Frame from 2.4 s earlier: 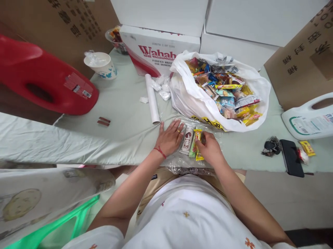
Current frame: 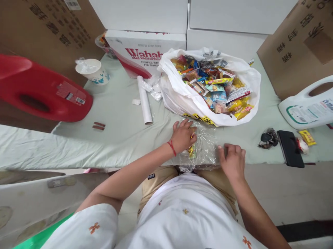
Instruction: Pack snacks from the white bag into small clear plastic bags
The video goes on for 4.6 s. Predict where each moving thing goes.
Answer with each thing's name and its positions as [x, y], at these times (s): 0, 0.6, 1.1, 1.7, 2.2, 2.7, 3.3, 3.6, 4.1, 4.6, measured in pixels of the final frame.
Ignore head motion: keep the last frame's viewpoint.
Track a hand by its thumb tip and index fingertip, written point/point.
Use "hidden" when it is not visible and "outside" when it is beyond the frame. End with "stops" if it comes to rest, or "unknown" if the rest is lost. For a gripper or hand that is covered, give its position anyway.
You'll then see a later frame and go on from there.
bundle of white, green and yellow snack packets: [191, 148] [191, 147] [189, 132] [192, 145] [193, 144] [192, 145] [190, 145] [190, 145] [189, 145] [191, 149]
clear plastic wrap sheet: [202, 147] [191, 152] [186, 128] [191, 143] [191, 144] [190, 146] [189, 145] [189, 142] [188, 142] [191, 146]
left hand: [195, 136]/[197, 132] [193, 136]/[193, 137] [185, 126]/[182, 122] [181, 117]/[179, 117] [191, 157]/[199, 154] [185, 156]/[197, 153] [196, 161]/[192, 146] [190, 152]/[192, 153] [188, 142]/[179, 133] [189, 144]/[183, 137]
right hand: [219, 147]/[223, 147] [190, 133]/[195, 137] [179, 139]/[178, 132] [193, 190]/[189, 192] [207, 168]/[203, 166] [202, 170]/[196, 170] [192, 145]/[192, 142] [201, 161]/[198, 151] [197, 145]/[200, 150] [188, 124]/[187, 128]

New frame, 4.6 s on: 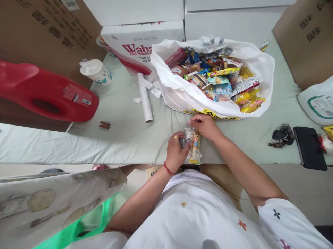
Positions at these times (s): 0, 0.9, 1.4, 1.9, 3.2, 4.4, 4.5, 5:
small crumpled plastic wads: [156, 90] [156, 90] [156, 90] [156, 90] hidden hidden hidden [179, 131]
left hand: [190, 143]/[184, 135] [197, 164]/[194, 143] [194, 161]/[194, 142] [185, 157]/[191, 143] [176, 143]/[176, 144] unknown
right hand: [189, 123]/[188, 126] [193, 153]/[190, 135] [197, 171]/[194, 151] [204, 153]/[199, 133] outside/[322, 65] [221, 149]/[217, 145] [221, 149]/[217, 145] [212, 144]/[208, 141]

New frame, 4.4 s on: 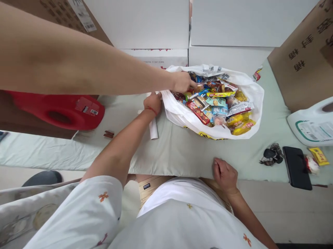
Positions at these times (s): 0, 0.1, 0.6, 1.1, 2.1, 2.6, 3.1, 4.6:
folded strip of clear plastic: hidden hidden [183, 152] [206, 147] [198, 159] [199, 159] [198, 157] [200, 150]
small crumpled plastic wads: hidden hidden [178, 147] [174, 134] stops
right hand: [216, 164]/[213, 159] [216, 164]/[213, 159] [208, 160]/[204, 156] [207, 145]/[204, 142] [207, 156]/[204, 155] [212, 155]/[211, 154] [219, 152]/[220, 151] [218, 145]/[220, 145]

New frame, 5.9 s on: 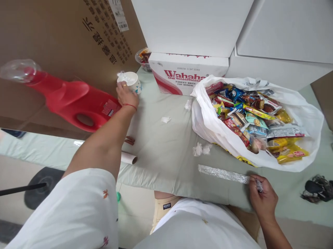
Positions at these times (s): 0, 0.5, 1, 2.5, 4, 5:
folded strip of clear plastic: [227, 175] [228, 173] [226, 172] [228, 174] [236, 188] [226, 184]
white paper cup with blue print: [130, 83] [166, 96] [171, 101] [168, 102] stops
bunch of crumpled clear plastic: [125, 77] [158, 91] hidden [184, 112] stops
left hand: [136, 92]/[131, 86] [162, 104]/[162, 104] [171, 113]/[168, 113] [206, 151]/[205, 145] [217, 182]/[215, 177] [228, 173]/[225, 171]
right hand: [252, 180]/[251, 177] [253, 179]/[251, 176] [253, 179]/[250, 176] [254, 180]/[249, 177] [264, 181]/[258, 179] [226, 186]/[227, 185]

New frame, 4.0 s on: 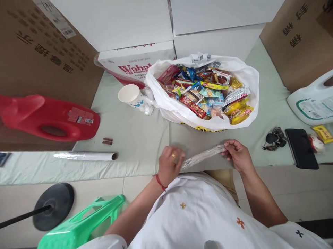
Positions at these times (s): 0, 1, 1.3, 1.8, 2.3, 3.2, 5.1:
folded strip of clear plastic: [203, 156] [195, 155] [196, 156] [197, 154] [189, 151] [180, 152] [175, 159]
left hand: [184, 154]/[184, 151] [196, 146]/[195, 145] [199, 145]/[199, 147] [200, 145]/[198, 149] [192, 153]/[189, 153] [181, 155]/[178, 161] [167, 146]/[172, 156]
right hand: [224, 143]/[225, 145] [193, 156]/[196, 156] [196, 156]/[199, 157] [200, 147]/[201, 151] [194, 145]/[197, 150] [183, 150]/[187, 153] [176, 160]/[182, 164]

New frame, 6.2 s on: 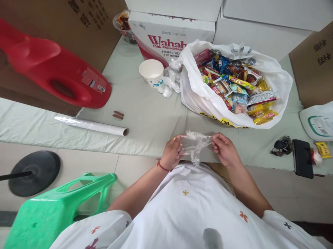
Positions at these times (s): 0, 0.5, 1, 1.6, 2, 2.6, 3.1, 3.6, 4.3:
folded strip of clear plastic: [197, 145] [205, 154] [196, 156] [197, 148] [199, 146] [197, 144] [199, 145] stops
left hand: [183, 134]/[187, 138] [194, 159]/[192, 154] [188, 145]/[182, 151] [186, 156]/[181, 150] [194, 138]/[194, 139] [186, 132]/[187, 138] [187, 132]/[186, 138] [185, 134]/[185, 140] [193, 139]/[187, 134]
right hand: [212, 136]/[214, 141] [223, 142]/[226, 146] [210, 152]/[211, 139] [206, 130]/[207, 135] [199, 130]/[199, 131] [207, 135]/[208, 134] [212, 135]/[212, 140] [216, 138]/[216, 144] [218, 140]/[217, 144]

